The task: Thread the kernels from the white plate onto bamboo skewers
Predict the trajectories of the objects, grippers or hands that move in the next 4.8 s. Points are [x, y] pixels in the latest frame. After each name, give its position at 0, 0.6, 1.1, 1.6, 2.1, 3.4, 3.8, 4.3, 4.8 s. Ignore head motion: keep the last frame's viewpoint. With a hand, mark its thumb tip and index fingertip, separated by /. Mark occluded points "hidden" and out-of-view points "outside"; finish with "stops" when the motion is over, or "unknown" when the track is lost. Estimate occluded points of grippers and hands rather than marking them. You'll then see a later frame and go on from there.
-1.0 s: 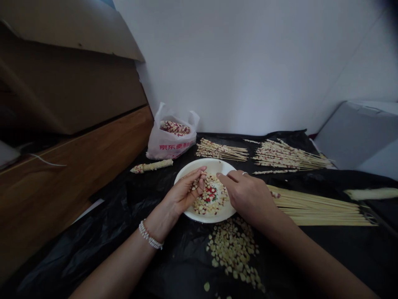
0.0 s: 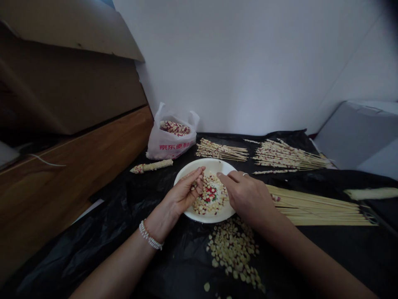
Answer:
left hand: [201, 173]/[203, 168] [201, 171]/[203, 168] [205, 172]/[207, 170] [208, 175]/[212, 173] [205, 182]/[207, 171] [201, 173]/[204, 168] [200, 174]/[202, 167] [202, 175]/[202, 169] [199, 171]/[201, 167]
right hand: [231, 186]/[219, 177] [225, 188]/[214, 181] [221, 184]/[217, 174] [221, 184]/[219, 188] [228, 181]/[222, 175] [230, 183]/[223, 180] [231, 184]/[224, 181] [231, 187]/[222, 176] [229, 187]/[219, 175]

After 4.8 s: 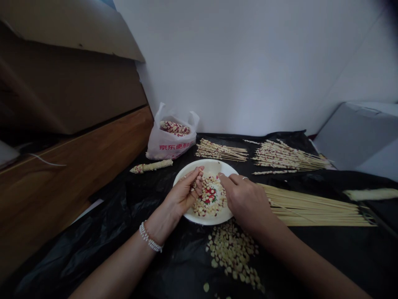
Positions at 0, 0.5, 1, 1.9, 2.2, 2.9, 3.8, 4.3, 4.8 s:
left hand: [199, 172]/[201, 167] [207, 176]/[208, 173] [208, 179]/[211, 174] [203, 177]/[207, 171] [201, 174]/[203, 171] [200, 174]/[202, 168] [200, 172]/[201, 167] [203, 173]/[205, 170] [207, 182]/[210, 173]
right hand: [229, 187]/[219, 176] [226, 189]/[217, 176] [226, 188]/[219, 182] [229, 184]/[222, 178] [229, 186]/[222, 180] [230, 188]/[223, 183] [229, 189]/[222, 178] stops

